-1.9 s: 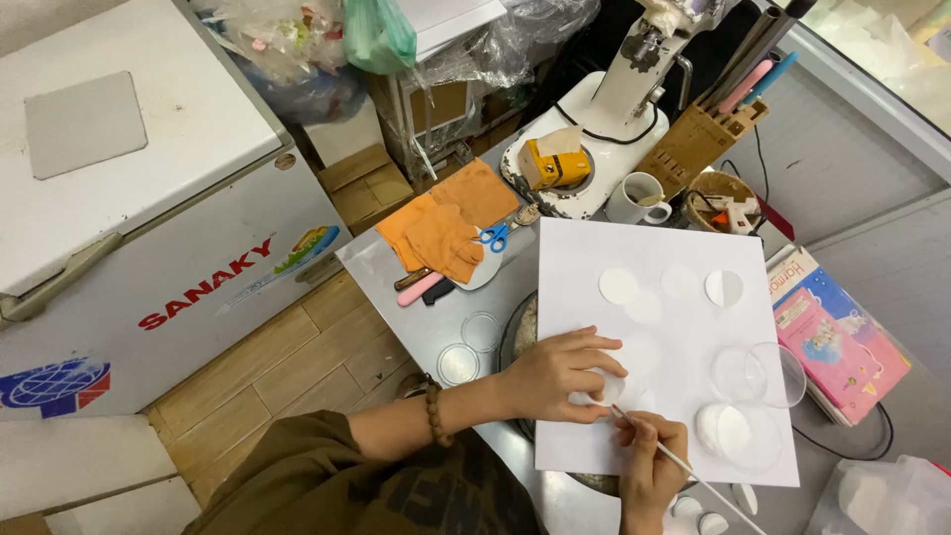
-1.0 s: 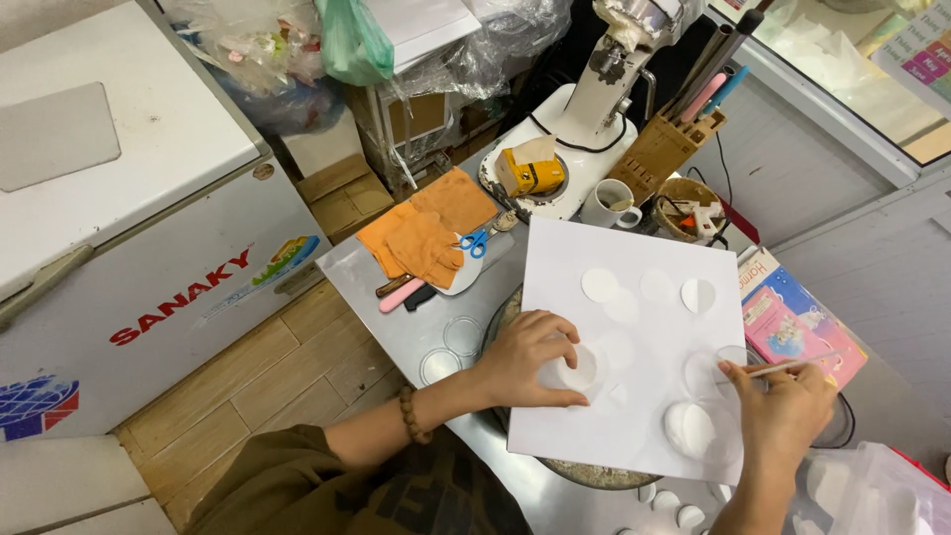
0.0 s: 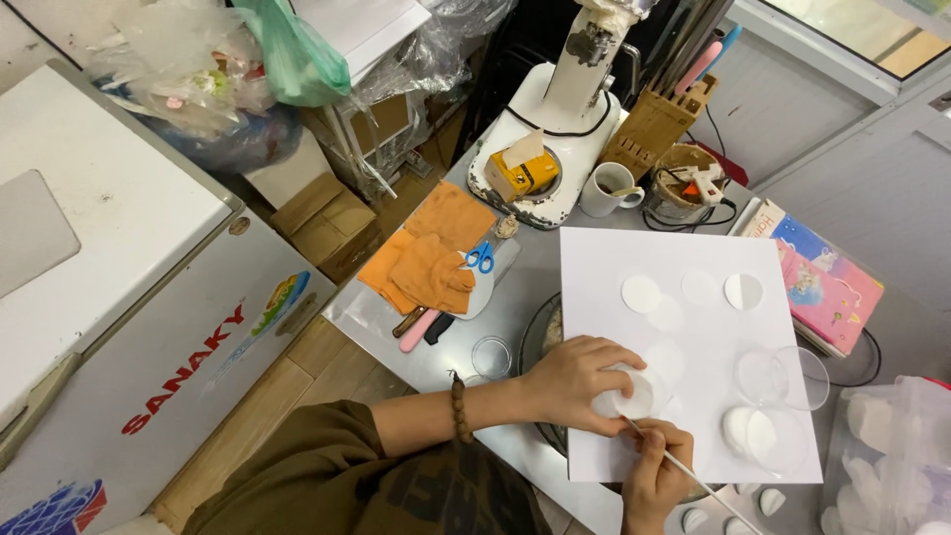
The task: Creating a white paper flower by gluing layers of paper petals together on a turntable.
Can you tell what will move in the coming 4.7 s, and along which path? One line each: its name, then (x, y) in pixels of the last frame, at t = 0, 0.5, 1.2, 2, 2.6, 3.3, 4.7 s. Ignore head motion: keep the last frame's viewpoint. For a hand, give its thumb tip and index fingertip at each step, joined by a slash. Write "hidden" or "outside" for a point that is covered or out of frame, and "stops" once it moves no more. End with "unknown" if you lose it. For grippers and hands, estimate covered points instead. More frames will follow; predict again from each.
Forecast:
thin white paintbrush: (692, 476) (706, 486) (697, 479) (701, 481) (725, 483) (730, 486) (649, 442)
white paper flower: (632, 397) (626, 393) (633, 389) (633, 388) (647, 392) (654, 384) (617, 402)
left hand: (617, 422)/(616, 397) (611, 413)/(638, 375) (620, 411)/(652, 370) (622, 411)/(652, 370) (636, 427)/(664, 379) (644, 409)/(672, 360) (632, 345)/(653, 360)
right hand: (659, 432)/(650, 432) (684, 440)/(667, 439) (661, 425)/(650, 426) (675, 426)/(664, 428) (726, 450)/(708, 445) (733, 453)/(712, 446) (645, 396)/(647, 385)

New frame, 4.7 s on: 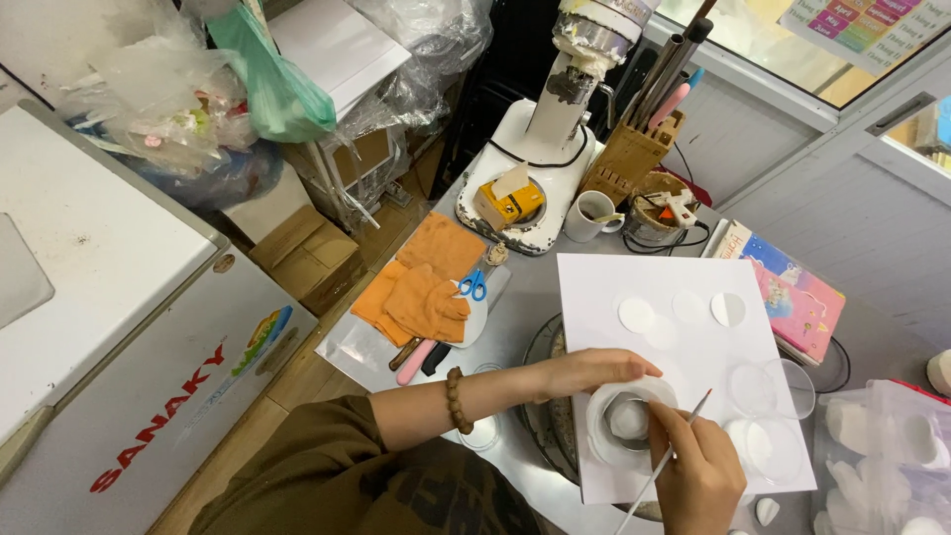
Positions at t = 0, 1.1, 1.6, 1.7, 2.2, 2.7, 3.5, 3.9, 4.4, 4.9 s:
thin white paintbrush: (663, 461) (752, 494) (697, 492) (693, 477) (654, 478) (710, 503) outside (832, 404) (827, 428) (729, 447)
white paper flower: (627, 422) (628, 403) (630, 385) (641, 389) (642, 384) (629, 367) (604, 373) (606, 384) (610, 387) hidden
metal ring cutter: (630, 419) (707, 439) (632, 453) stops
left hand: (638, 365)/(657, 377) (616, 377)/(617, 363) (617, 347)/(627, 352) (615, 337)/(635, 352) (601, 328)/(652, 350) (593, 320)/(640, 337) (570, 336)/(616, 345) (576, 332)/(629, 360) (579, 333)/(633, 359) unknown
right hand: (654, 415)/(657, 404) (719, 443)/(737, 441) (661, 450)/(677, 443) (666, 445)/(678, 429) (622, 425)/(650, 408) (685, 464)/(691, 466) (864, 518)/(876, 505) (802, 394)/(815, 407) (801, 414)/(801, 417) (724, 442)/(731, 427)

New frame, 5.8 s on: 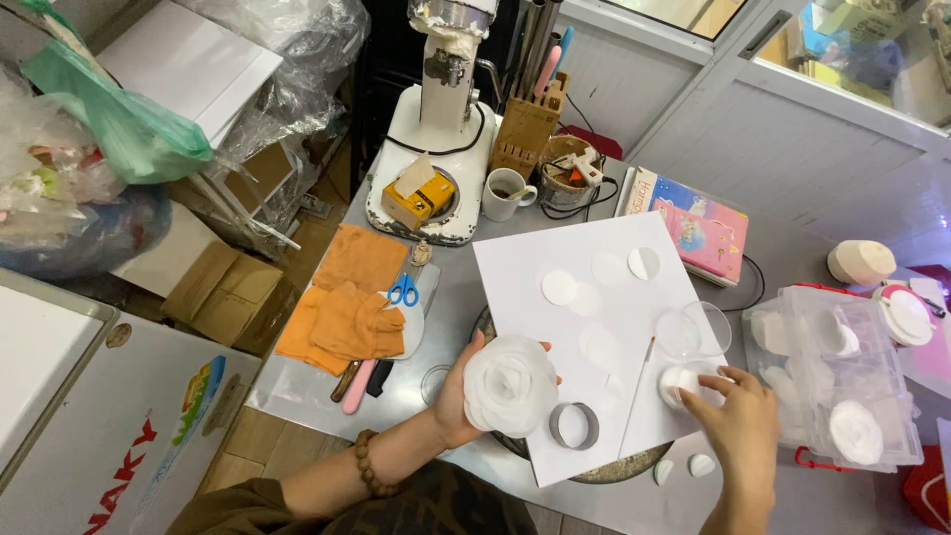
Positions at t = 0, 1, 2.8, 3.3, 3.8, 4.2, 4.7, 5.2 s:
white paper flower: hidden hidden (530, 393) (523, 407) (519, 410) (519, 408) (525, 400) (512, 401)
round white paper petal: (681, 385) (702, 401) (577, 380) (534, 380) (532, 385) (534, 383) hidden hidden
round white paper petal: hidden hidden hidden hidden hidden hidden (681, 399) (615, 417)
right hand: (686, 392)/(703, 378) (723, 396)/(721, 395) (596, 398)/(601, 385) (547, 400)/(547, 389) (540, 400)/(542, 388) (556, 406)/(555, 387) (705, 401)/(713, 394) (630, 421)/(639, 410)

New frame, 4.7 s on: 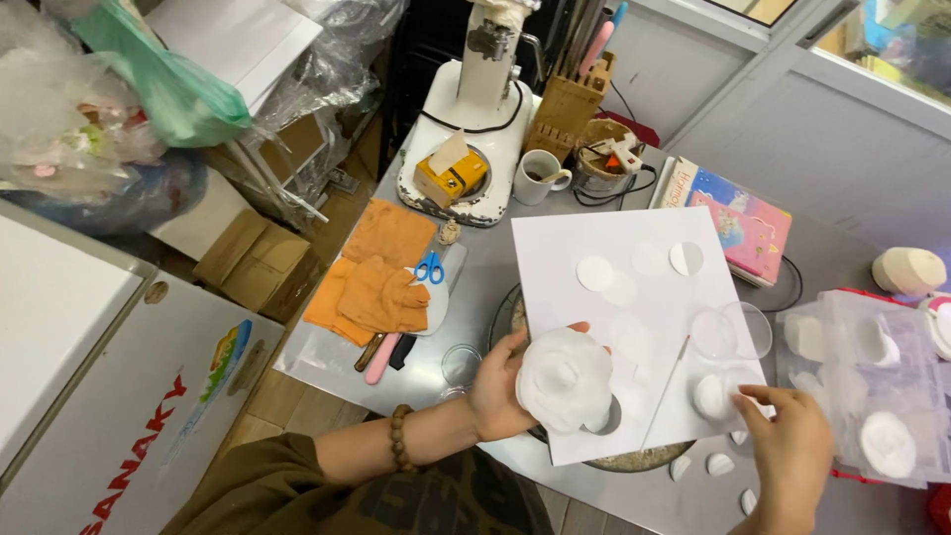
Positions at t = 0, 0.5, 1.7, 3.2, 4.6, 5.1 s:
white paper flower: (565, 379) (551, 379) (566, 370) (568, 385) (542, 369) (541, 367)
round white paper petal: (716, 394) (650, 405) (640, 381) (583, 374) hidden hidden
left hand: (530, 331)/(588, 329) (525, 335)/(578, 329) (523, 316)/(591, 324) (537, 340)/(592, 335) (518, 323)/(566, 339) (506, 318)/(553, 330)
right hand: (742, 397)/(750, 391) (665, 410)/(675, 400) (653, 390)/(655, 366) (590, 388)/(598, 381) (647, 383)/(657, 370) (632, 385)/(642, 372)

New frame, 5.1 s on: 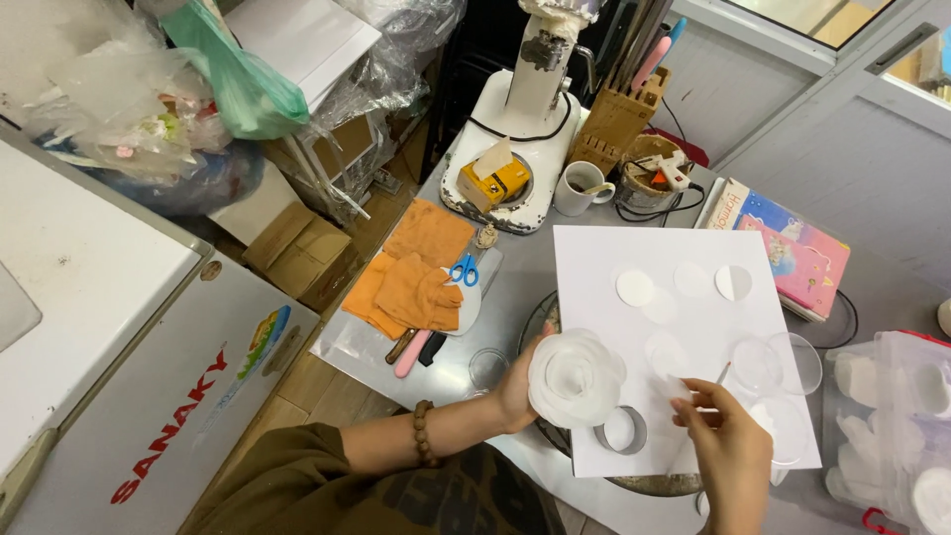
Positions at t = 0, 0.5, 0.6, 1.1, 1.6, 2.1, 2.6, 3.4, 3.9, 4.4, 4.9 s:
white paper flower: (575, 379) (585, 382) (584, 382) (590, 388) (594, 389) (590, 386) (584, 383) stops
round white paper petal: (667, 388) (617, 370) (616, 370) (604, 371) hidden hidden hidden hidden hidden hidden hidden
round white paper petal: hidden hidden hidden hidden hidden (752, 425) (770, 421) (717, 419) (614, 401) (619, 383) (614, 382)
left hand: (543, 326)/(590, 342) (552, 329)/(603, 348) (552, 329)/(604, 349) (560, 336)/(608, 356) (566, 338)/(610, 354) (561, 337)/(603, 346) (555, 336)/(597, 345) (556, 332)/(598, 344) (551, 332)/(595, 342) (544, 341)/(591, 332) (540, 347)/(588, 336)
right hand: (671, 406)/(682, 394) (623, 397)/(633, 385) (624, 392)/(632, 383) (608, 389)/(611, 376) (686, 403)/(700, 391) (758, 429)/(776, 426) (789, 429)/(799, 423) (735, 441)/(739, 433) (639, 413)/(637, 394) (632, 396)/(641, 388) (622, 402)/(632, 395)

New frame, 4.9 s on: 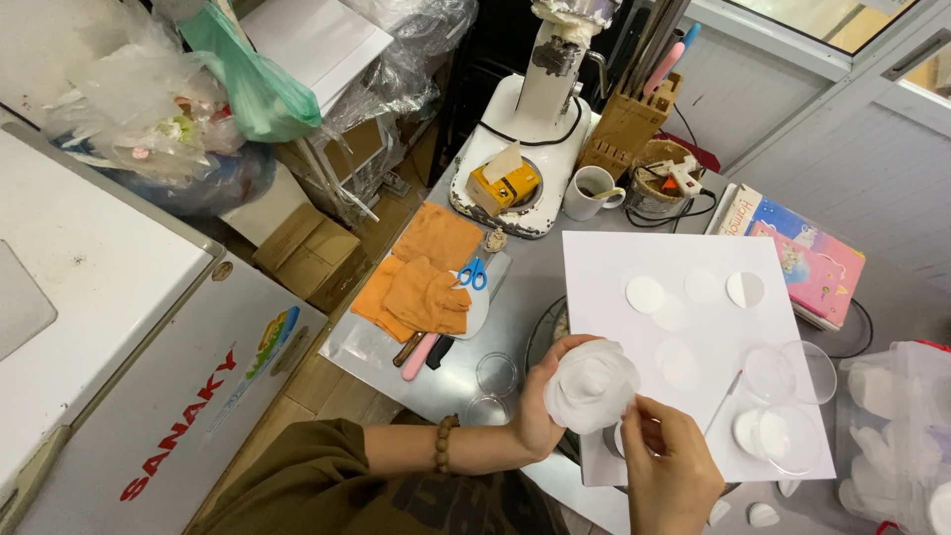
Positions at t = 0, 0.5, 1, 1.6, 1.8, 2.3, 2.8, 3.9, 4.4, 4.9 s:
white paper flower: (591, 386) (591, 386) (591, 393) (596, 376) (599, 385) (599, 389) (600, 389) (603, 408) stops
round white paper petal: (623, 389) (612, 383) (605, 380) hidden hidden hidden hidden hidden hidden hidden
round white paper petal: hidden hidden hidden hidden hidden (769, 434) (808, 429) (618, 388) (619, 388) (608, 393)
left hand: (549, 352)/(597, 342) (549, 358)/(596, 344) (549, 357)/(604, 358) (545, 329)/(605, 340) (551, 333)/(614, 349) (555, 336)/(620, 352) (555, 331)/(622, 349) (565, 342)/(626, 367) stops
right hand: (631, 410)/(641, 403) (615, 403)/(624, 389) (613, 396)/(618, 383) (808, 444)/(821, 442) (803, 450)/(827, 448) (770, 433)/(796, 432) (822, 449)/(833, 448) (638, 406)/(640, 388) (645, 405)/(641, 387) (639, 412)/(630, 396)

